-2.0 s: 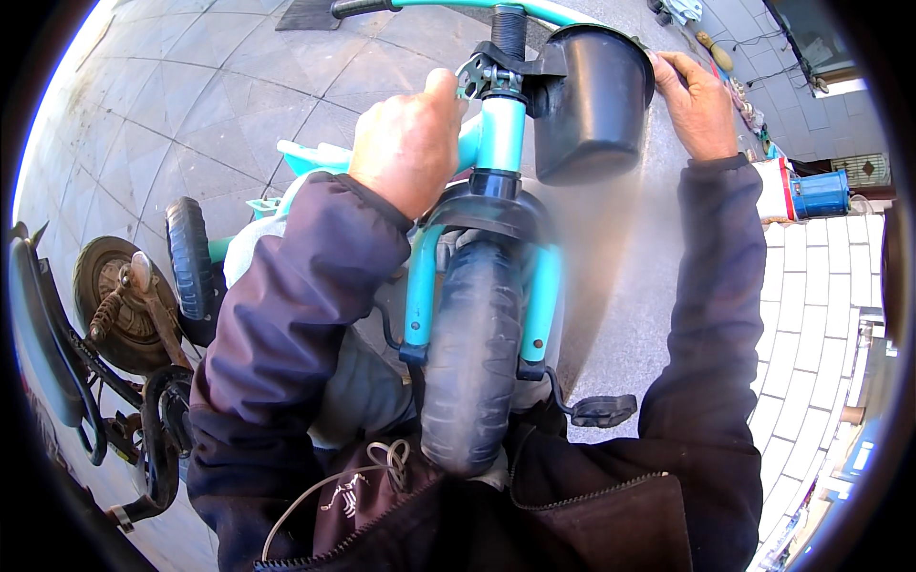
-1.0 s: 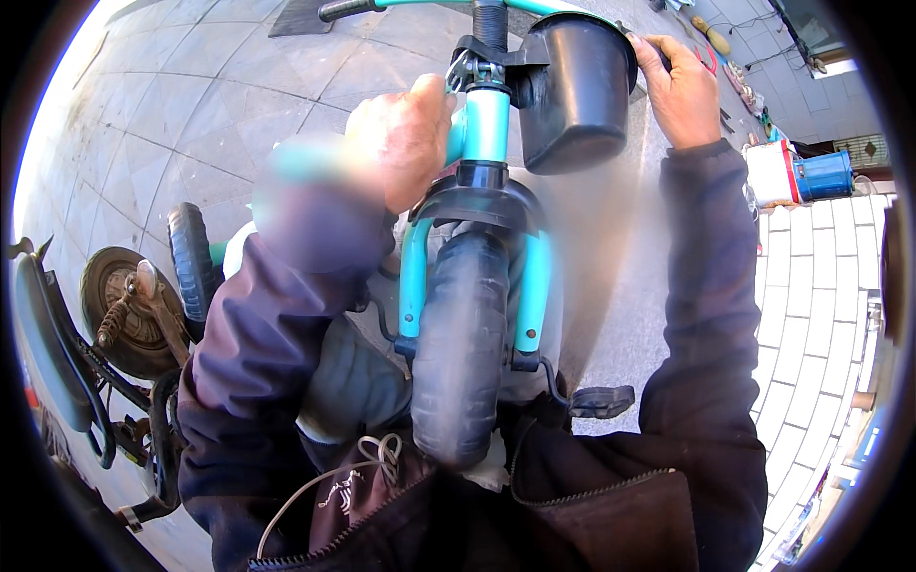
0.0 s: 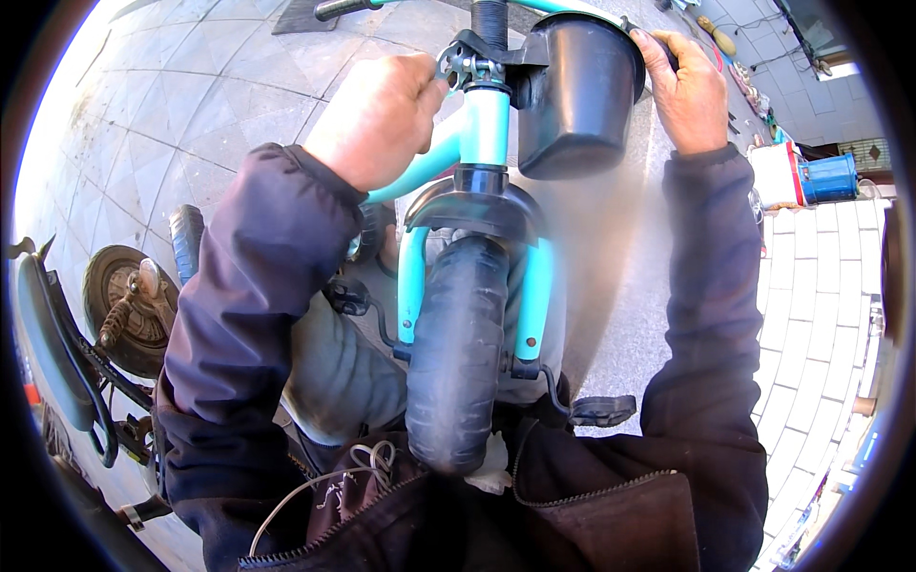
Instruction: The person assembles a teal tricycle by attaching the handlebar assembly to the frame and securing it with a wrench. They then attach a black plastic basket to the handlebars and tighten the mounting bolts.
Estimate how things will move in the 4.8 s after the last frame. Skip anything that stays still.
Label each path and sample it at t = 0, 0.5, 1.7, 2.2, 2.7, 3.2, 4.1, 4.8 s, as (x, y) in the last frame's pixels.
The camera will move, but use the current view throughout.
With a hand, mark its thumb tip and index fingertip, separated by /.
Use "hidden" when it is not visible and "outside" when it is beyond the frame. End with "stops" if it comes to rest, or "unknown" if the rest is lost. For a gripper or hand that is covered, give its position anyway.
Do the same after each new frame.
flat metal multi-hole wrench: (445, 67) (449, 78) (446, 83) (459, 87) (457, 72) (459, 75) (457, 82) (415, 87)
left hand: (440, 80)/(426, 106) (440, 98)/(424, 110) (432, 103)/(438, 122) (450, 111)/(430, 126) (453, 104)/(440, 124) (453, 95)/(429, 115) (440, 122)/(422, 115) (412, 107)/(401, 124)

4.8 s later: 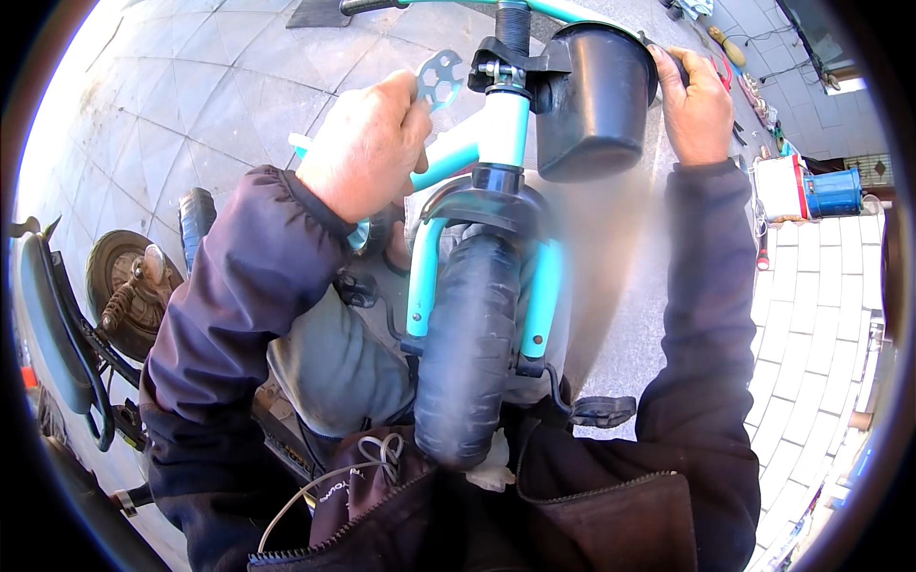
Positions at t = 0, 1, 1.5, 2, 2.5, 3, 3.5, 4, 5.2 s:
flat metal multi-hole wrench: (432, 84) (475, 72) (440, 73) (447, 77) (464, 68) (487, 74) (481, 79) (454, 106) (472, 72)
left hand: (429, 104)/(417, 121) (463, 101)/(444, 103) (461, 61)/(440, 78) (441, 80)/(434, 80) (434, 81)/(434, 80) (472, 97)/(457, 92) (475, 104)/(452, 108) (465, 123)/(459, 93) (462, 74)/(457, 87)

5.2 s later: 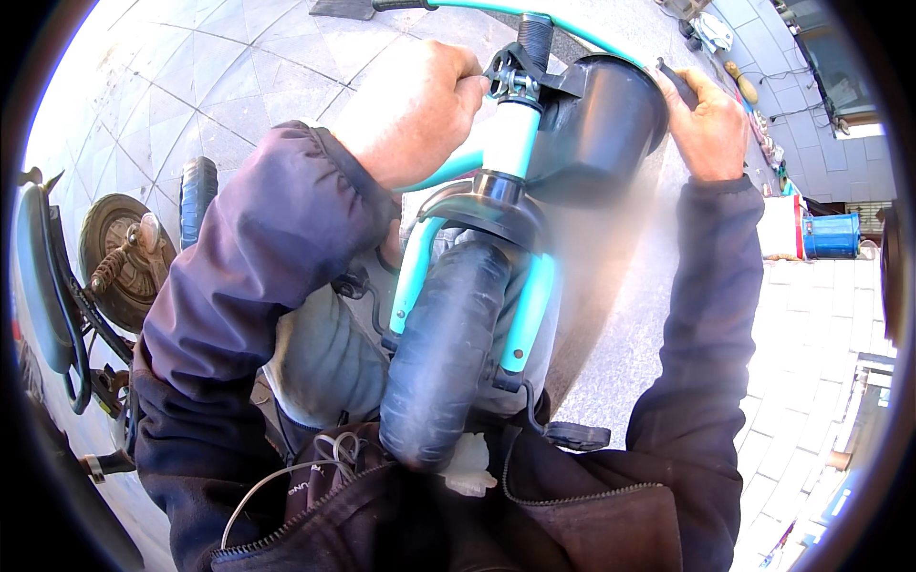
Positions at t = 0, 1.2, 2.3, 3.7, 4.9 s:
teal tricycle with black basket: (498, 193) (498, 191) (504, 190) (502, 183) (513, 217)
left hand: (480, 78)/(473, 90) (479, 71)/(465, 93) (493, 61)/(470, 62) (481, 69)/(469, 79) (523, 72)/(515, 73)
right hand: (648, 73)/(670, 73) (570, 86)/(582, 61) (562, 87)/(559, 83) (552, 85)/(556, 82) (549, 93)/(564, 91)

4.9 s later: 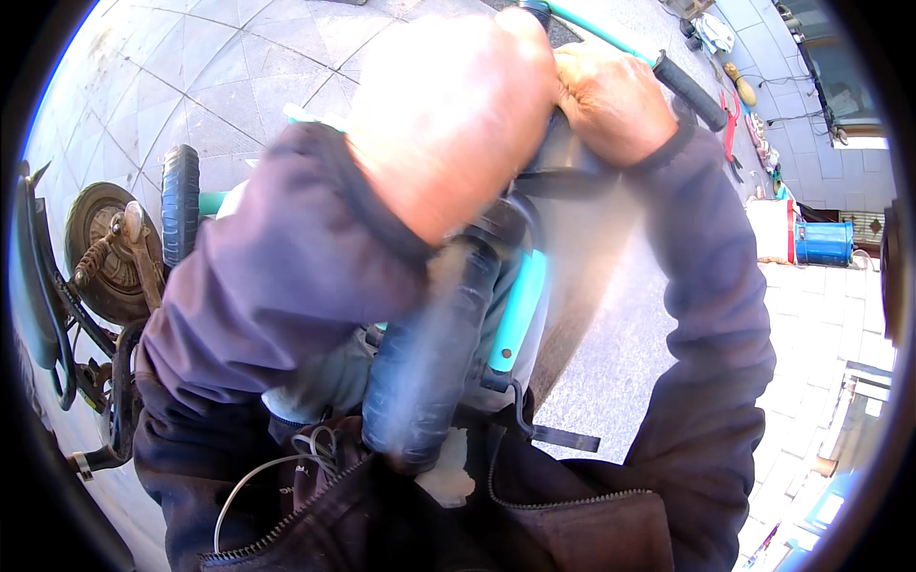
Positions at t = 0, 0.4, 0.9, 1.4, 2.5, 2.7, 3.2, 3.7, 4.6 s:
flat metal multi-hole wrench: hidden (490, 59) (480, 80) (458, 79) (440, 67) (436, 64) (445, 110) (427, 128) (449, 68)
teal tricycle with black basket: (498, 212) (481, 182) (482, 192) (485, 185) stops
left hand: (512, 60)/(503, 60) (479, 55)/(455, 61) (457, 99)/(443, 107) (438, 82)/(424, 87) outside (414, 56)/(391, 65) (420, 132)/(434, 113) (405, 154)/(431, 117) (422, 65)/(462, 56)
right hand: (541, 83)/(558, 82) (526, 66)/(540, 49) (526, 59)/(522, 33) (523, 56)/(517, 36) (520, 56)/(519, 35) (520, 56)/(519, 35) (520, 54)/(518, 30) (520, 54)/(518, 31) (524, 51)/(526, 34)

